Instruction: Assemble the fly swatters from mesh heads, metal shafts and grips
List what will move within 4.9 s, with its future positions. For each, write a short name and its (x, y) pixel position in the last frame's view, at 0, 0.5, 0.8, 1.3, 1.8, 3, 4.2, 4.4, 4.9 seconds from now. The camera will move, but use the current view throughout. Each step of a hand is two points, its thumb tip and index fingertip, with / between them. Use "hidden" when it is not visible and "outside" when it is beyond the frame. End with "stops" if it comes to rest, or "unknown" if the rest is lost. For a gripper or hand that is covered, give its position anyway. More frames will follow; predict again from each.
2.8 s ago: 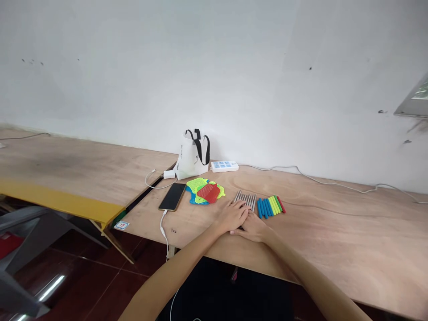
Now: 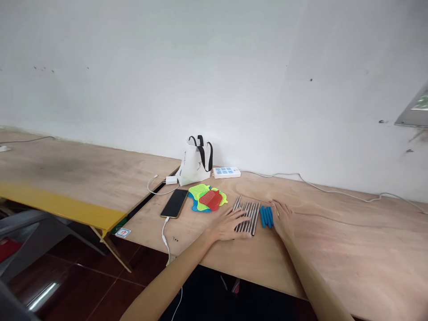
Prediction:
bunch of metal shafts: (246, 216) (249, 215) (250, 215) (249, 211) (246, 206) stops
left hand: (251, 238)/(252, 220) (262, 243)/(264, 223) (267, 241)/(264, 219) (265, 231)/(261, 213) (260, 223)/(257, 207) (255, 219)/(255, 210) (245, 207)/(246, 202) (239, 204)/(243, 202) (224, 203)/(212, 190)
right hand: (274, 205)/(269, 202) (265, 212)/(267, 204) (262, 215)/(264, 205) (263, 213)/(264, 202) (258, 215)/(259, 204) (257, 215)/(255, 205) (282, 212)/(277, 208) (280, 213)/(276, 209) (286, 215)/(281, 207)

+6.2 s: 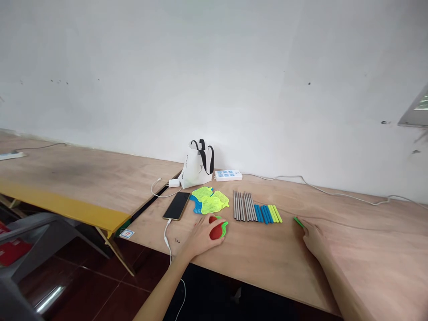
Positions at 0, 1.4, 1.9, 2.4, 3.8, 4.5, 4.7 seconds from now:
red mesh swatter head: (214, 228) (195, 230) stops
green mesh swatter head: (223, 227) (211, 223) stops
green grip: (299, 223) (254, 236) (254, 235) (254, 235) (260, 239) (257, 236) (257, 236)
metal shaft: hidden (235, 206) (235, 206) (235, 206) (244, 236) (239, 237) (238, 234)
metal shaft: hidden (233, 206) (233, 206) (233, 206) (242, 238) (236, 237) (236, 235)
left hand: (222, 240)/(226, 223) (232, 229)/(239, 220) (240, 234)/(242, 220) (244, 236)/(242, 220) (248, 256)/(254, 250) (242, 249)/(244, 251) (239, 245)/(243, 247)
right hand: (305, 231)/(297, 218) (263, 246)/(248, 230) (261, 243)/(249, 230) (260, 242)/(248, 229) (260, 239)/(250, 231) (261, 243)/(252, 231) (262, 242)/(252, 230)

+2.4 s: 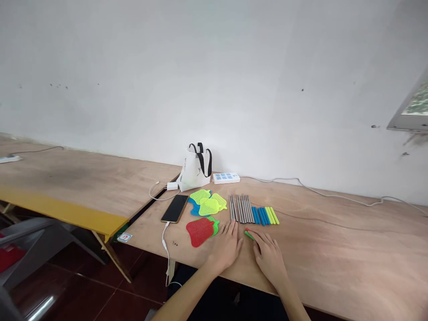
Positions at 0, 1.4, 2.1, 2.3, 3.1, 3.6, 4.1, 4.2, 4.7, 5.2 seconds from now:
green grip: (251, 237) (257, 241) (254, 239) (254, 238) (258, 238) (262, 238) (272, 239) stops
red grip: (249, 231) (252, 234) (251, 233) (251, 232) (254, 232) (258, 232) (266, 233) stops
metal shaft: (232, 209) (241, 239) (237, 239) (235, 236) (242, 241) (245, 245) (236, 233) stops
metal shaft: (230, 209) (239, 240) (234, 239) (233, 237) (240, 242) (244, 248) (236, 236) stops
left hand: (241, 238)/(240, 222) (245, 258)/(252, 252) (239, 252)/(241, 253) (237, 248)/(241, 249) (242, 258)/(249, 255) (240, 252)/(244, 252) (230, 241)/(237, 240) (230, 241)/(238, 240) (230, 240)/(239, 237) (230, 243)/(237, 240)
right hand: (257, 245)/(246, 232) (257, 241)/(248, 233) (258, 245)/(250, 233) (259, 244)/(250, 232) (263, 242)/(252, 232) (268, 241)/(256, 233) (273, 241)/(265, 233) (272, 241)/(265, 233) stops

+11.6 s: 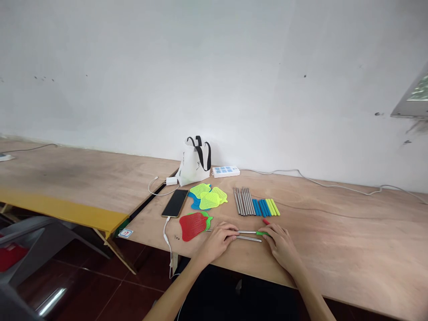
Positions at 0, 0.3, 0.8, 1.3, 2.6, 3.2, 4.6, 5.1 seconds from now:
green grip: (263, 235) (264, 235) (264, 235) (264, 232) (264, 234) (261, 234) (252, 235) (254, 232)
red grip: (267, 223) (267, 223) (267, 223) (267, 223) (267, 223) (267, 223) (264, 238) (267, 240)
left hand: (237, 236)/(243, 236) (237, 237)/(243, 236) (238, 240)/(243, 238) (237, 234)/(239, 237) (234, 231)/(233, 233) (236, 232)/(236, 233) (237, 235)/(240, 235) (236, 235)/(236, 237)
right hand: (265, 235)/(257, 233) (266, 235)/(258, 234) (265, 234)/(257, 234) (266, 233)/(259, 230) (263, 235)/(257, 233) (262, 237)/(254, 232) (256, 238)/(252, 235) (260, 234)/(256, 231)

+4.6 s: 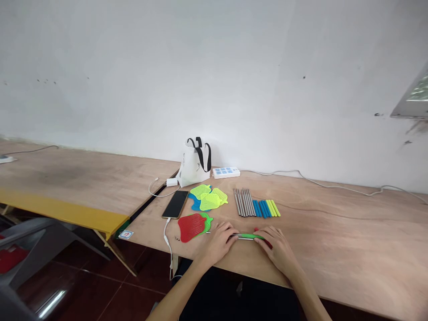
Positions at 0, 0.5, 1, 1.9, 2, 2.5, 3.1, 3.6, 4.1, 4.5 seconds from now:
red grip: (264, 239) (267, 241) (267, 235) (267, 225) (266, 226) (267, 238) (267, 233) (267, 234) (265, 237) (259, 240)
metal shaft: (239, 238) (239, 238) (240, 236) (238, 235) (238, 235) (237, 233) (237, 229) (237, 230) (238, 233) (238, 236)
left hand: (238, 236)/(240, 237) (237, 237)/(237, 238) (237, 236)/(236, 237) (233, 233)/(234, 235) (233, 232)/(234, 235) (232, 231)/(233, 233) (232, 229)/(233, 231) (232, 230)/(234, 232) (234, 232)/(235, 235) (238, 238)/(238, 238)
right hand: (257, 239)/(252, 236) (260, 235)/(256, 232) (267, 235)/(258, 224) (274, 231)/(264, 221) (272, 231)/(262, 222) (261, 235)/(261, 240) (262, 233)/(262, 235) (262, 234)/(262, 234) (260, 237)/(260, 238) (256, 240)/(251, 238)

